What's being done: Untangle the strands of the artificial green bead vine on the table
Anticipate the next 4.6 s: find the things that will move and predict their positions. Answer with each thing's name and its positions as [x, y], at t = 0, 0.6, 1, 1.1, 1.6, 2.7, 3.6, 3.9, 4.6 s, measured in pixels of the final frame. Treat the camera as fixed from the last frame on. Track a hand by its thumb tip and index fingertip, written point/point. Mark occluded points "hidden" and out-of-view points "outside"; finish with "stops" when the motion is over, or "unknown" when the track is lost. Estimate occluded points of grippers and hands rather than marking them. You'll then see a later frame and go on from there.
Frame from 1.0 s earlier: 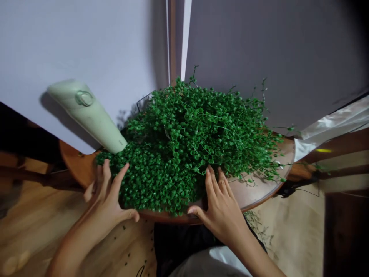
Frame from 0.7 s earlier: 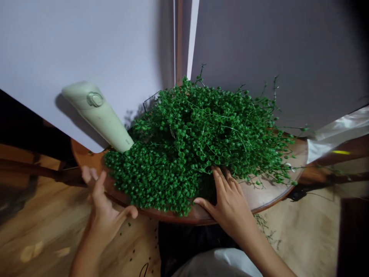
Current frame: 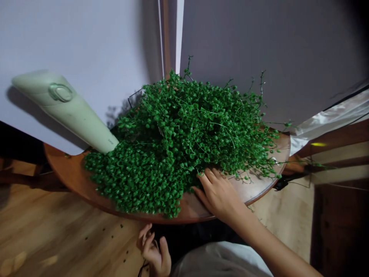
small green vine piece: hidden hidden [212, 181] [212, 182] [211, 198] hidden hidden hidden hidden
left hand: [159, 234]/[155, 236] [177, 238]/[179, 231] [177, 238]/[179, 230] [177, 237]/[179, 229] [177, 239]/[182, 230] [176, 235]/[184, 232] stops
right hand: [195, 186]/[199, 181] [199, 177]/[205, 179] [207, 178]/[210, 182] [208, 180]/[210, 183] [207, 192]/[209, 199] [114, 153]/[124, 141] [94, 219]/[155, 188] [225, 235]/[214, 217] [233, 180]/[235, 168]

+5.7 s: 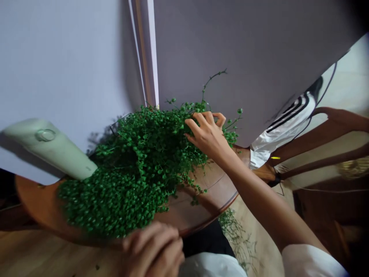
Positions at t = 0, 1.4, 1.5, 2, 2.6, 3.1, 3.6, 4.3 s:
tangled green bead vine: [167, 142] [179, 146] [182, 143] [181, 137] [172, 126] [169, 119] [168, 113] [167, 113]
left hand: [169, 248]/[179, 239] [168, 101]/[162, 109] [168, 95]/[162, 103] [169, 85]/[164, 93] [182, 159]/[191, 158] [154, 150]/[157, 147] [140, 131]/[142, 126] [143, 128]/[141, 124]
right hand: [190, 132]/[186, 124] [191, 212]/[186, 205] [181, 197]/[179, 190] [181, 164]/[165, 154] [179, 130]/[163, 122] [187, 116]/[172, 104] [187, 122]/[179, 100] [179, 132]/[169, 115]

